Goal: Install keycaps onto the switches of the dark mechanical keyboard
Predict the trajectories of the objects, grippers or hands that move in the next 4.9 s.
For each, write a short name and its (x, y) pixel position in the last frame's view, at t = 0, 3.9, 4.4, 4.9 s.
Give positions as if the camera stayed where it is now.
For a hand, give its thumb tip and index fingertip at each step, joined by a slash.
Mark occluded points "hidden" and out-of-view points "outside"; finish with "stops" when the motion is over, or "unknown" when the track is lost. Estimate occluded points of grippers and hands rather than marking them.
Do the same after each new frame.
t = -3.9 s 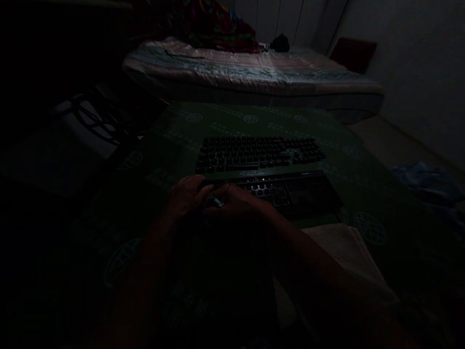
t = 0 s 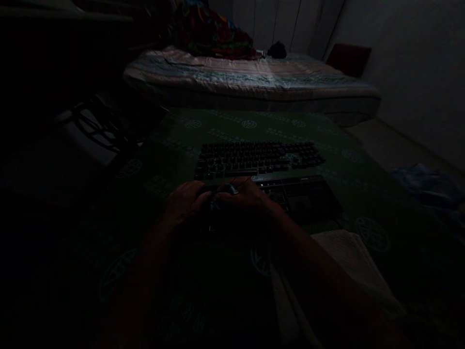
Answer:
small blue and silver hand tool: (232, 190) hidden (216, 197) (218, 202)

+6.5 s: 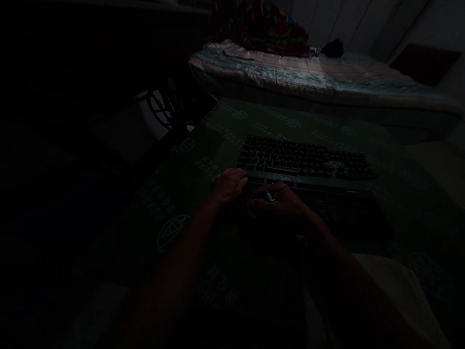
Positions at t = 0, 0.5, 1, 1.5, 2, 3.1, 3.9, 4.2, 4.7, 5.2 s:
small blue and silver hand tool: (270, 196) (269, 199) (281, 194) (276, 194) (277, 192) (285, 184) (286, 184) (281, 183) (285, 181) (293, 180)
right hand: (254, 204)/(255, 209) (257, 205)/(257, 209) (264, 203)/(265, 207) (260, 202)/(259, 204) (262, 197)/(261, 200) (270, 189)/(270, 191) (270, 188)/(271, 191) (267, 185)/(267, 187) (271, 183)/(271, 187) (275, 182)/(276, 186)

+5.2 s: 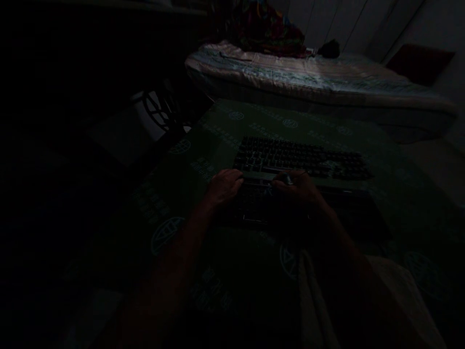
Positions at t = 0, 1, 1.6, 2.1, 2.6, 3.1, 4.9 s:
small blue and silver hand tool: (289, 180) (282, 183) (281, 183) (280, 188) (285, 188) (280, 188) hidden
right hand: (270, 183)/(272, 188) (267, 185)/(268, 188) (268, 188)/(268, 191) (264, 196)/(264, 198) (268, 198)/(269, 200) (262, 199)/(264, 201) unknown

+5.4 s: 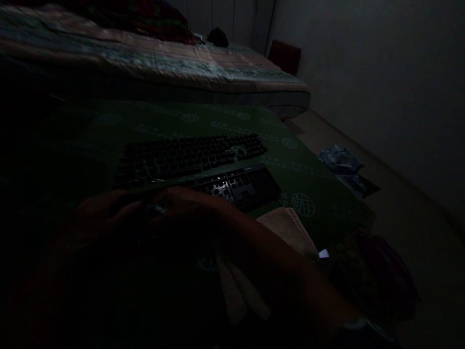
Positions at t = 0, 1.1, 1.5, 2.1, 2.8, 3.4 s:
small blue and silver hand tool: hidden (164, 207) (164, 209) (164, 208) (171, 208) (184, 197)

